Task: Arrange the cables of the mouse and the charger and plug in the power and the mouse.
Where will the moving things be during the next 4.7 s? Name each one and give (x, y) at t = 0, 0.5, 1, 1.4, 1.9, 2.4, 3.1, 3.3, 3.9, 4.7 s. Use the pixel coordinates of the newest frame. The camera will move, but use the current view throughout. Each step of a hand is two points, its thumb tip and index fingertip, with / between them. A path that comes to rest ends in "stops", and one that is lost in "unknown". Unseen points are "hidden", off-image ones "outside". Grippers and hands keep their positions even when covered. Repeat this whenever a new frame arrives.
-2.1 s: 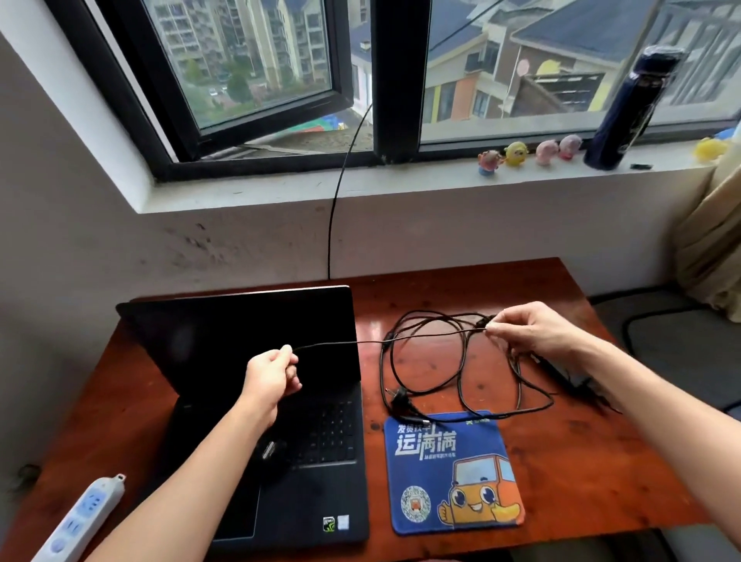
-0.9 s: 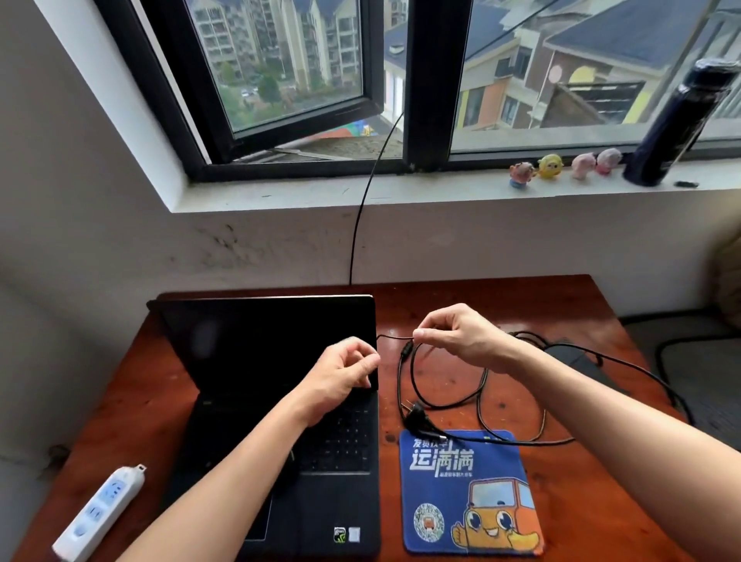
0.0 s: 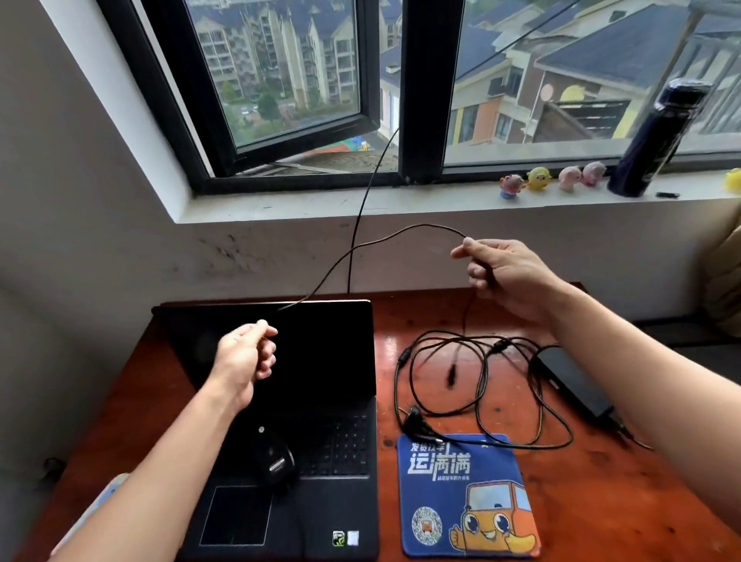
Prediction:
black wired mouse with cable: (273, 457) (282, 471) (270, 451) (272, 441) (290, 411) (299, 409) stops
black laptop charger with cables: (574, 384) (574, 384) (574, 384) (574, 384) (574, 384) (574, 384) (586, 374) (605, 363) (625, 359) (631, 352)
left hand: (265, 324)/(274, 335) (341, 370)/(347, 388) (171, 422)/(182, 421) (179, 444)/(192, 440) (255, 479)/(257, 500) (360, 378)/(346, 395) (515, 462)/(514, 457) (504, 377)/(511, 387) (500, 395)/(490, 365) (570, 372)/(580, 358)
right hand: (464, 241)/(453, 256) (396, 283)/(387, 288) (317, 474)/(331, 476) (298, 485)/(308, 495) (328, 398)/(331, 386) (480, 389)/(480, 378) (619, 372)/(620, 369) (652, 327)/(660, 347) (622, 270)/(609, 282) (704, 253)/(699, 260)

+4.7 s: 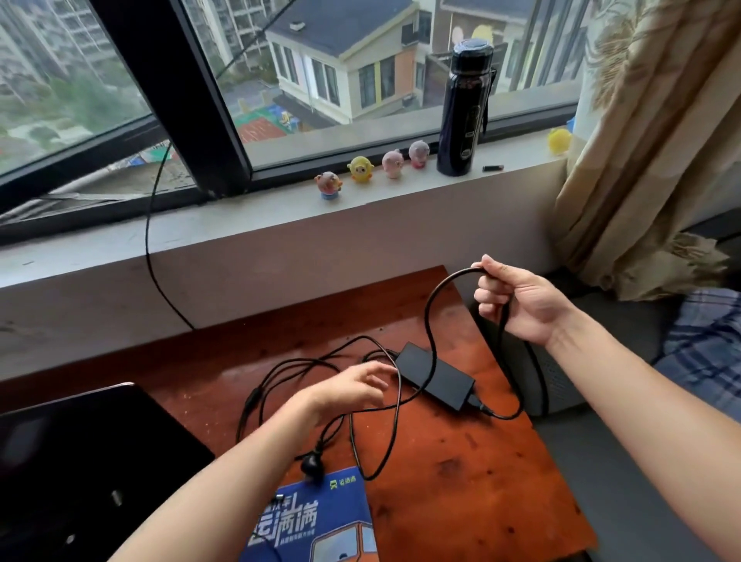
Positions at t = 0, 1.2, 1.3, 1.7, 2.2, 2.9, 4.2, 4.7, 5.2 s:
black laptop charger with cables: (434, 375) (432, 377) (432, 375) (429, 372) (430, 376) (404, 360) (380, 386) outside outside
left hand: (384, 406)/(400, 381) (228, 425)/(245, 415) (221, 428)/(231, 416) (253, 421)/(268, 408) (214, 426)/(231, 400) (234, 325)/(219, 337) (4, 293)/outside outside outside
right hand: (482, 257)/(477, 268) (358, 406)/(356, 400) (365, 402)/(359, 399) (406, 399)/(399, 392) (397, 456)/(389, 457) (317, 321)/(325, 345) (305, 220)/(306, 239) (128, 320)/(134, 304) outside

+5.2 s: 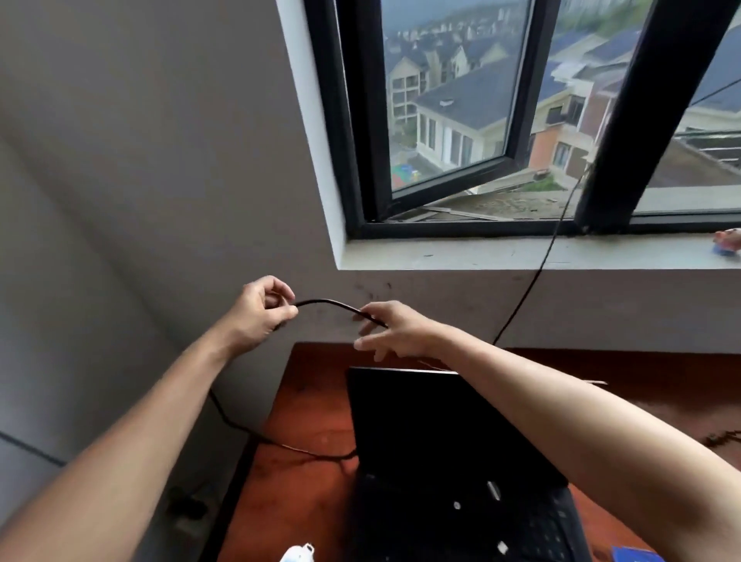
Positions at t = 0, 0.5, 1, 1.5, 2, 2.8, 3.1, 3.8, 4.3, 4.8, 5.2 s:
black laptop charger with cables: (326, 301) (294, 320) (235, 380) (214, 382) (255, 352) (274, 430) (263, 432) (264, 437) (261, 431) (266, 425) (269, 422)
left hand: (290, 310)/(289, 303) (225, 369)/(232, 373) (205, 408)/(216, 408) (187, 401)/(201, 403) (234, 377)/(238, 367) (314, 488)/(317, 486) (323, 487)/(306, 485) (334, 485)/(333, 488) (330, 476)/(337, 476) (338, 476)/(336, 469) (340, 469)/(337, 474)
right hand: (358, 343)/(356, 329) (375, 313)/(376, 309) (333, 496)/(330, 496) (328, 506)/(323, 495) (322, 504)/(330, 498) (334, 504)/(341, 499) (360, 508)/(376, 476) (357, 514)/(378, 478) stops

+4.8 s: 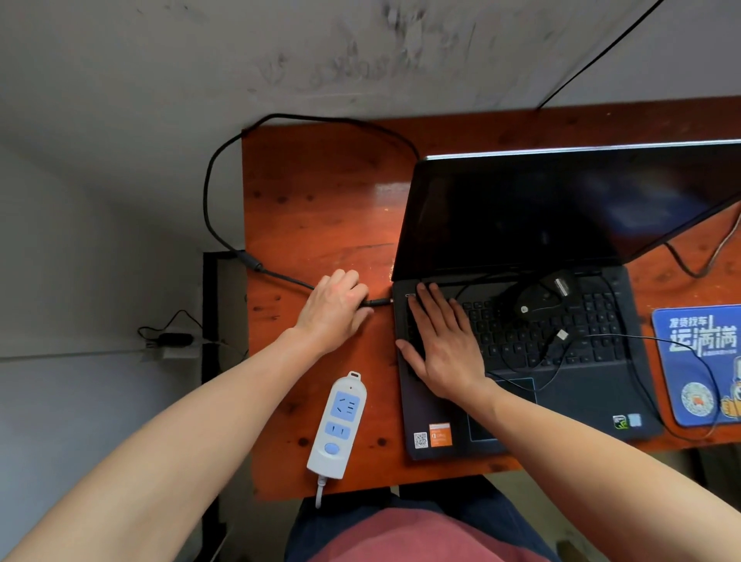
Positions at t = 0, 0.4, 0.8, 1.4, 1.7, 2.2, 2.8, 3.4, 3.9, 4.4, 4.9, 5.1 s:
black laptop charger with cables: (251, 262) (254, 258) (254, 260) outside outside outside outside outside outside outside outside outside
left hand: (370, 303)/(363, 296) (371, 296)/(365, 301) (373, 299)/(370, 297) (445, 338)/(445, 325) (643, 387)/(635, 373) outside outside outside outside outside outside outside
right hand: (402, 337)/(416, 296) (402, 337)/(418, 297) (401, 339)/(417, 299) (514, 401)/(514, 381) (674, 501)/(670, 488) outside outside outside outside outside outside outside

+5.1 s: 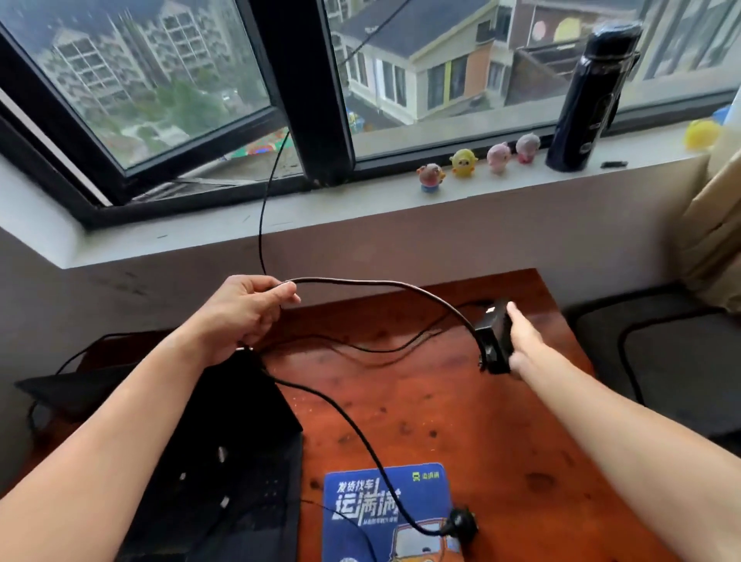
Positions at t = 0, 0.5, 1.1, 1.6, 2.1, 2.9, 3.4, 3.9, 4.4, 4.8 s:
black laptop charger with cables: (494, 337) (384, 318) (335, 317) (329, 318) (375, 374) (352, 362) (377, 399) (340, 345) (311, 338) (298, 339)
left hand: (293, 284)/(298, 304) (186, 292)/(207, 315) (171, 306)/(190, 315) (195, 302)/(207, 305) (229, 292)/(240, 301) (208, 292)/(219, 302) (240, 301)/(249, 305) (178, 310)/(192, 303) (162, 307)/(172, 299) (151, 314)/(160, 302)
right hand: (501, 299)/(488, 318) (408, 307)/(411, 320) (342, 314)/(359, 325) (346, 320)/(358, 322) (401, 392)/(403, 385) (378, 365)/(377, 364) (404, 394)/(406, 392) (355, 345)/(371, 353) (327, 334)/(352, 354) (286, 437)/(310, 441)

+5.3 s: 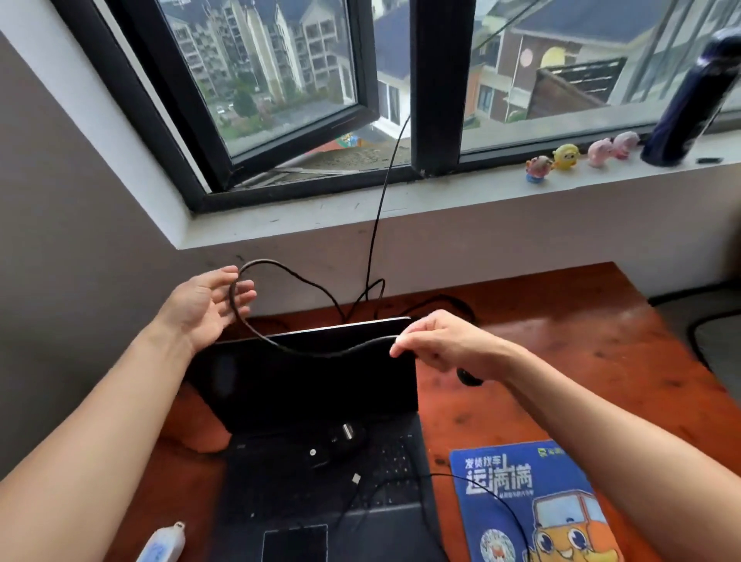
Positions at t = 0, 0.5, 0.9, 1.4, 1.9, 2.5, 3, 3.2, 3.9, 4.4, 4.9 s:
black laptop charger with cables: (330, 351) (152, 311) (80, 340) (80, 449) (166, 439) (157, 449) (123, 470) (105, 475) (98, 480) (109, 466) (114, 461)
left hand: (236, 278)/(241, 271) (31, 411)/(39, 406) (8, 479)/(42, 464) (23, 535)/(34, 517) outside/(104, 553) outside/(122, 557) outside/(122, 559) outside outside outside outside
right hand: (397, 347)/(396, 359) (145, 310)/(134, 334) (70, 356)/(49, 368) (39, 476)/(56, 478) (164, 507)/(161, 505) (153, 518)/(150, 514) (131, 529)/(133, 525) (122, 537)/(134, 530) (112, 547)/(131, 539) (109, 554)/(130, 546) (115, 549)/(132, 537)

